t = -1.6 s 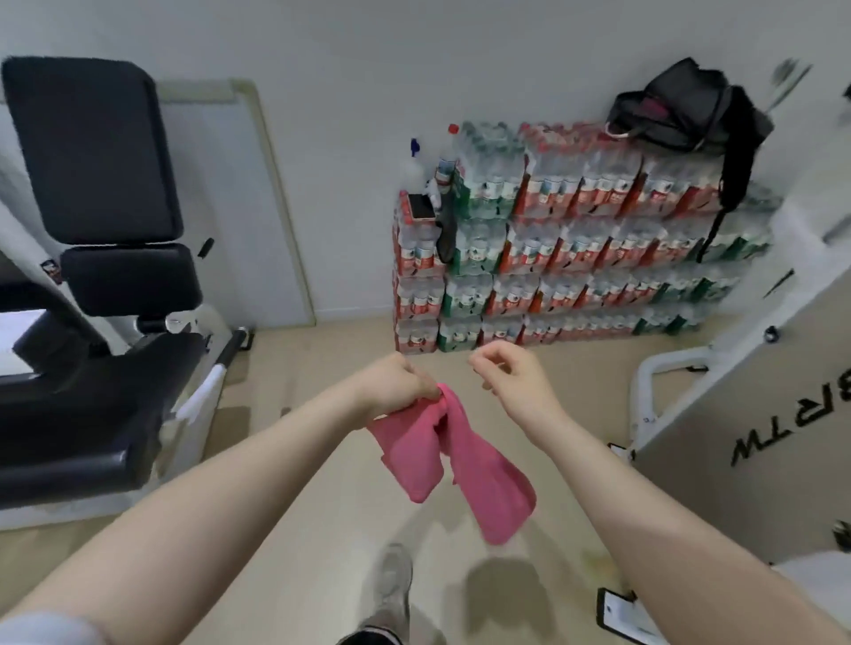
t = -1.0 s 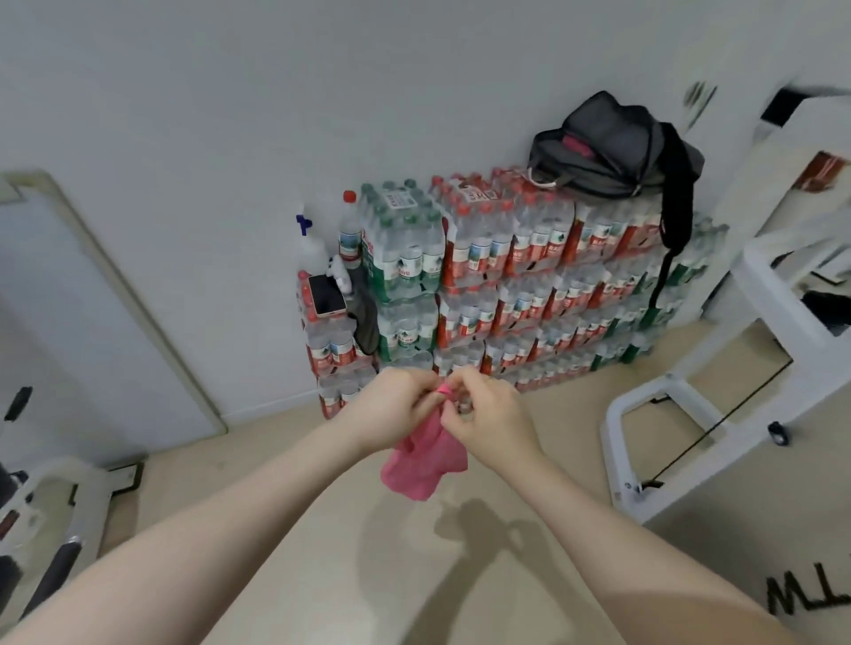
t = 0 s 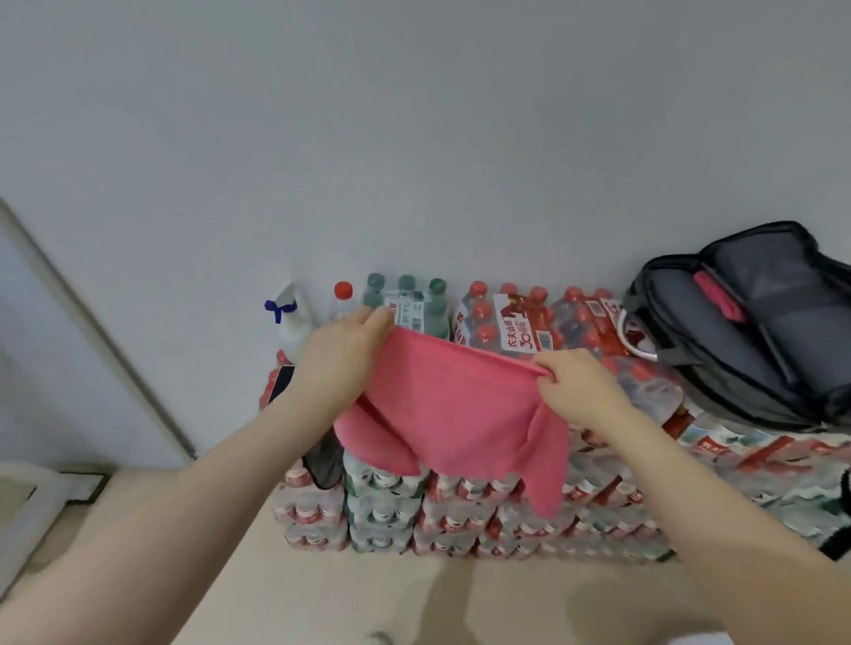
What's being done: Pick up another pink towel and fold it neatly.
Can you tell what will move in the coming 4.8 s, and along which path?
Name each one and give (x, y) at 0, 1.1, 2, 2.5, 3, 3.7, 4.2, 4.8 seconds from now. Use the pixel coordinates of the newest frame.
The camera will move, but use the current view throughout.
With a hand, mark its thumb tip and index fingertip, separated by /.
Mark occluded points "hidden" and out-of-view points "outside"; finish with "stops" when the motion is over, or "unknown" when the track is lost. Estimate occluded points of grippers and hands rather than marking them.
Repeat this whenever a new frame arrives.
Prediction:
pink towel: (455, 410) (460, 325) (539, 322) (501, 350) (448, 348) (425, 338) (467, 345) (477, 353)
left hand: (365, 340)/(370, 334) (566, 333)/(540, 331) (656, 340)/(645, 327) (362, 319)/(375, 311) (348, 341)/(345, 347) (287, 355)/(291, 355) (400, 279)/(413, 272) (442, 284)/(434, 282)
right hand: (547, 375)/(546, 391) (555, 302)/(560, 301) (593, 262)/(578, 260) (419, 273)/(405, 276) (339, 303)/(316, 319) (342, 266)/(324, 265) (469, 283)/(459, 275) (558, 303)/(557, 303)

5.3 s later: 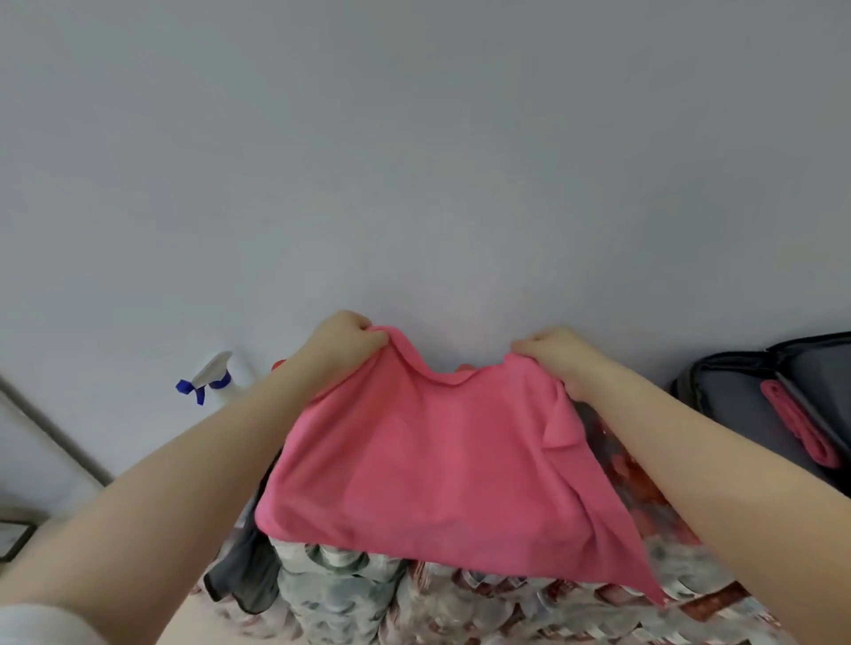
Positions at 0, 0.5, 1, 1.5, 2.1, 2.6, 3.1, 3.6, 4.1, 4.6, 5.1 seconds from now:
pink towel: (445, 465) (429, 492) (422, 490) (427, 495) (448, 509) outside outside (451, 469) (453, 459) (458, 463) (455, 471)
left hand: (381, 332)/(371, 352) (392, 432)/(394, 391) (372, 368)/(371, 374) (394, 366)/(422, 381) (401, 394)/(420, 408) outside (363, 598)/(361, 601) (364, 353)/(360, 360) (413, 362)/(396, 343) (366, 453)/(338, 411) (314, 554)/(319, 542)
right hand: (508, 348)/(518, 357) (456, 424)/(422, 400) (413, 387)/(400, 393) (395, 377)/(419, 383) (507, 431)/(496, 418) outside (669, 545)/(654, 535) (562, 378)/(559, 379) (506, 375)/(508, 350) (547, 459)/(559, 421) (574, 549)/(561, 550)

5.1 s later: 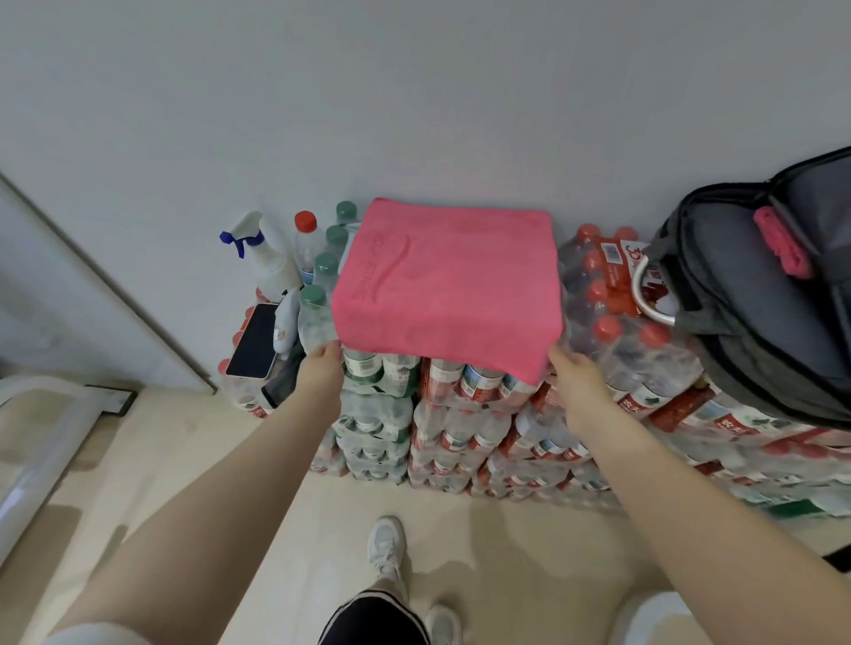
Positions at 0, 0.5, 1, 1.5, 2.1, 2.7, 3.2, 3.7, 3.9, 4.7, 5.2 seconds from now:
pink towel: (449, 286) (455, 292) (470, 303) (470, 267) (464, 267) (460, 253) (467, 258) (494, 252) (489, 244) (463, 263) (466, 248)
left hand: (337, 343)/(342, 342) (352, 340)/(344, 345) (361, 316)/(371, 308) (375, 230)/(374, 243) (385, 200)/(379, 210) (459, 232)/(454, 216) (462, 236)/(443, 215) (545, 286)/(546, 248) (545, 255)/(534, 242) (441, 232)/(413, 240) (457, 196)/(457, 211)
right hand: (548, 344)/(540, 353) (546, 362)/(539, 358) (582, 337)/(585, 332) (571, 237)/(567, 240) (557, 228)/(555, 242) (459, 228)/(470, 210) (541, 256)/(562, 248) (585, 232)/(581, 223) (567, 219)/(565, 228) (476, 245)/(500, 222) (481, 246)/(497, 225)

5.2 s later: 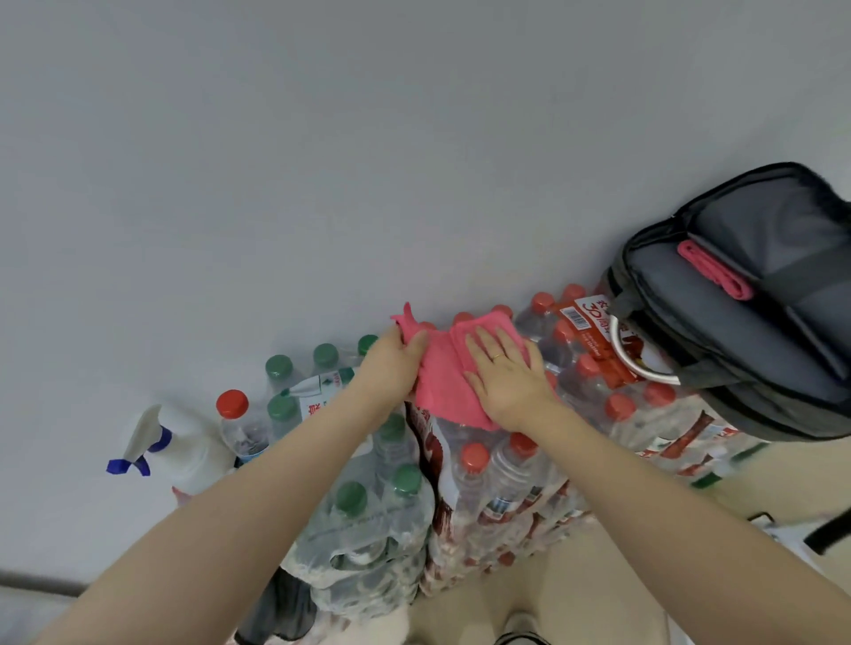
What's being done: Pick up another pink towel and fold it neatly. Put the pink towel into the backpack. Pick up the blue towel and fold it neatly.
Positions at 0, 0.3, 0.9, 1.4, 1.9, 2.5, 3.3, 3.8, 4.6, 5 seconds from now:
pink towel: (449, 372) (504, 366) (512, 356) (525, 344) (692, 342) (804, 285) outside (844, 288) (843, 305) (842, 314)
gray and black backpack: (742, 303) (742, 303) (742, 303) (742, 303) (742, 303) (742, 303) (842, 310) (833, 305) stops
left hand: (425, 326)/(424, 336) (498, 321)/(503, 339) (519, 420)/(515, 323) (521, 422)/(520, 325) (646, 291)/(655, 276) (737, 298)/(750, 248) (842, 309)/(844, 285) (791, 319)/(803, 288) (659, 291)/(647, 281) (526, 432)/(521, 426)
right hand: (463, 364)/(465, 330) (515, 320)/(497, 327) (526, 364)/(537, 332) (552, 335)/(551, 331) (672, 291)/(659, 277) (771, 318)/(807, 260) outside outside (742, 302)/(737, 286) (583, 407)/(566, 408)

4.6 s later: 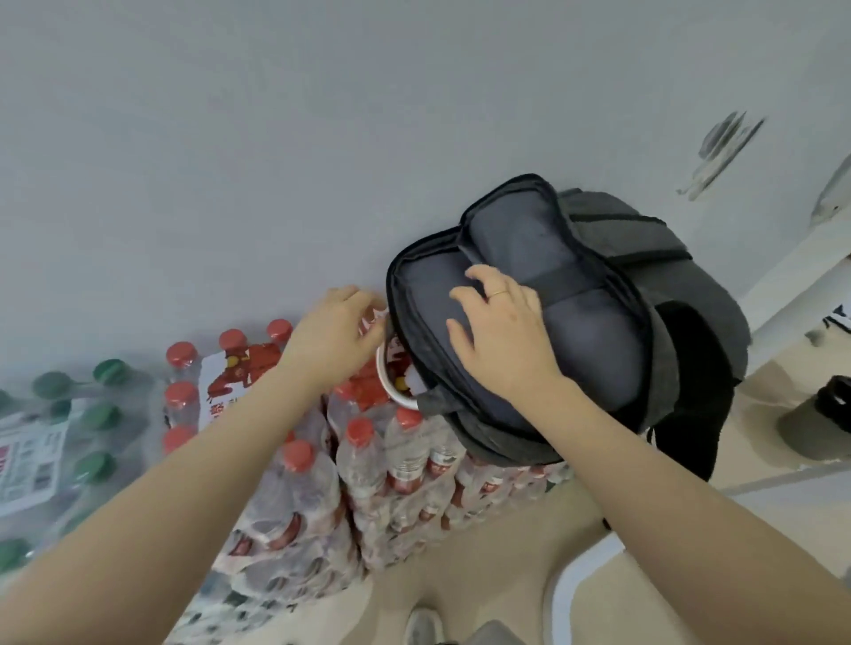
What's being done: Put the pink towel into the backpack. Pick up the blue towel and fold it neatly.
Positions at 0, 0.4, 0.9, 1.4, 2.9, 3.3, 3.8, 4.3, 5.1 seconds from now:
left hand: (380, 312)/(382, 299) (162, 488)/(168, 479) unknown
right hand: (454, 324)/(462, 305) (228, 456)/(234, 453) unknown

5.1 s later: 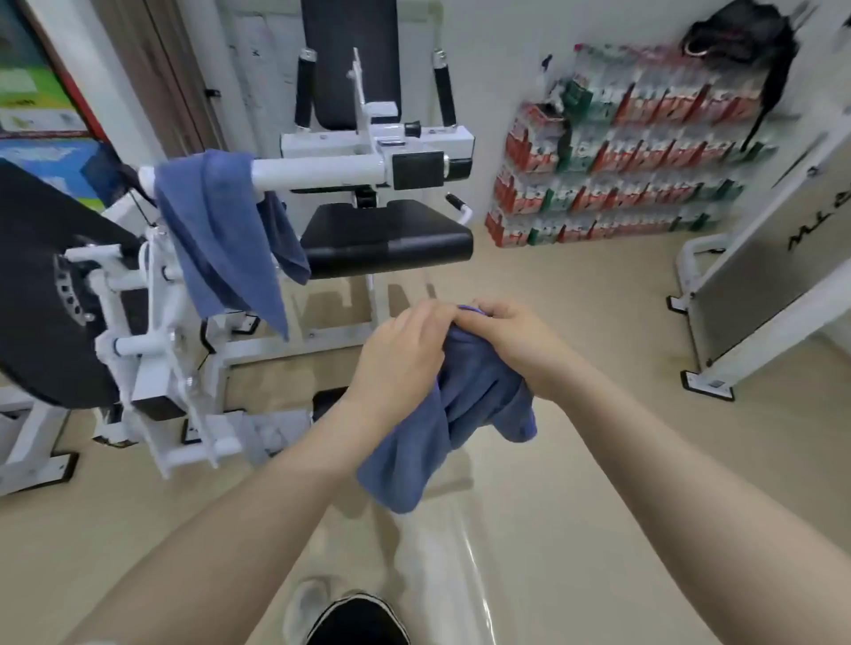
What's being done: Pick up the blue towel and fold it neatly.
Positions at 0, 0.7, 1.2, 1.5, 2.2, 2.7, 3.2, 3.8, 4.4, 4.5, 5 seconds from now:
blue towel: (445, 406) (665, 248) (640, 200) (666, 162) (677, 98) (654, 53) (636, 62) (631, 62) (640, 58) (643, 56) (654, 55)
left hand: (434, 335)/(459, 316) (622, 230)/(621, 235) (668, 165)/(664, 173) (708, 111)/(685, 129) (652, 48)/(649, 54) (631, 15)/(626, 22) (604, 30)/(599, 32) (649, 44)/(649, 52) (687, 41)/(681, 46) (694, 40)/(683, 46) (702, 41)/(704, 40)
right hand: (445, 314)/(459, 343) (748, 178)/(723, 182) (673, 182)/(666, 168) (681, 137)/(679, 142) (732, 80)/(727, 80) (703, 35)/(699, 37) (666, 30)/(668, 35) (663, 53)/(661, 50) (676, 29)/(674, 32) (676, 27)/(677, 25) (690, 15)/(682, 19)

